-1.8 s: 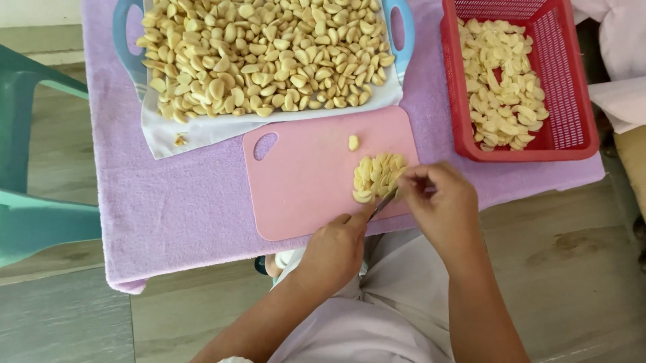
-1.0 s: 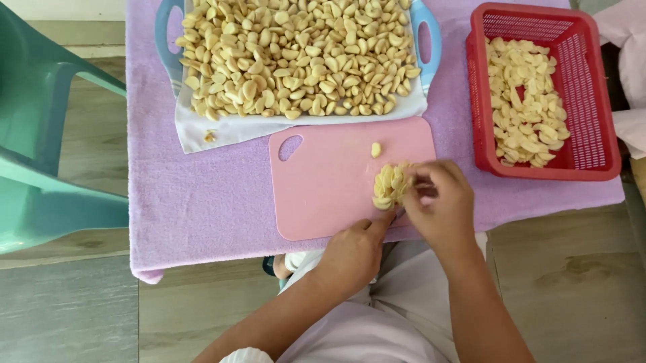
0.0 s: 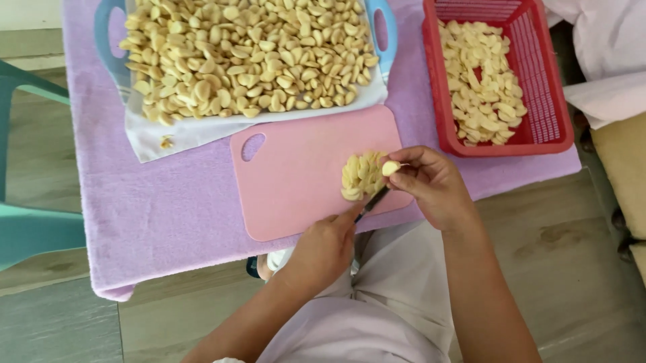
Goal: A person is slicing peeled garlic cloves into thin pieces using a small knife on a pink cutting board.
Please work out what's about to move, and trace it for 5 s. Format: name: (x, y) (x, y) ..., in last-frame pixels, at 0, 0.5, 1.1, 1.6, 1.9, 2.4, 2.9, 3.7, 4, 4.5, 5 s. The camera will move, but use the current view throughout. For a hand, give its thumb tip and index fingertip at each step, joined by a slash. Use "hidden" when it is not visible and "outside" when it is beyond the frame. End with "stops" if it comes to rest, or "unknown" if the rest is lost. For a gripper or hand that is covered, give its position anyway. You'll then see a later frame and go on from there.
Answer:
small knife: (373, 201) (380, 196) (382, 196) (381, 201) (384, 200) stops
peeled garlic clove: (391, 167) (402, 185) stops
left hand: (352, 231)/(364, 205) (354, 232)/(363, 206) (350, 237)/(362, 208) (343, 244)/(361, 214) (343, 244)/(364, 214) (350, 241)/(372, 208) (341, 246)/(368, 208) (340, 246)/(365, 215) (347, 243)/(371, 210) (341, 248)/(367, 210) (344, 243)/(366, 214)
right hand: (392, 178)/(392, 156) (397, 194)/(405, 178) (399, 191)/(403, 183) stops

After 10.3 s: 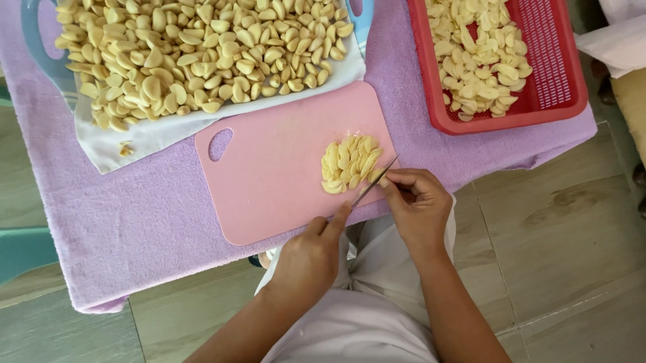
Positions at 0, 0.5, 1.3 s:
left hand: (325, 239)/(344, 205) (325, 243)/(343, 211) (331, 242)/(357, 199)

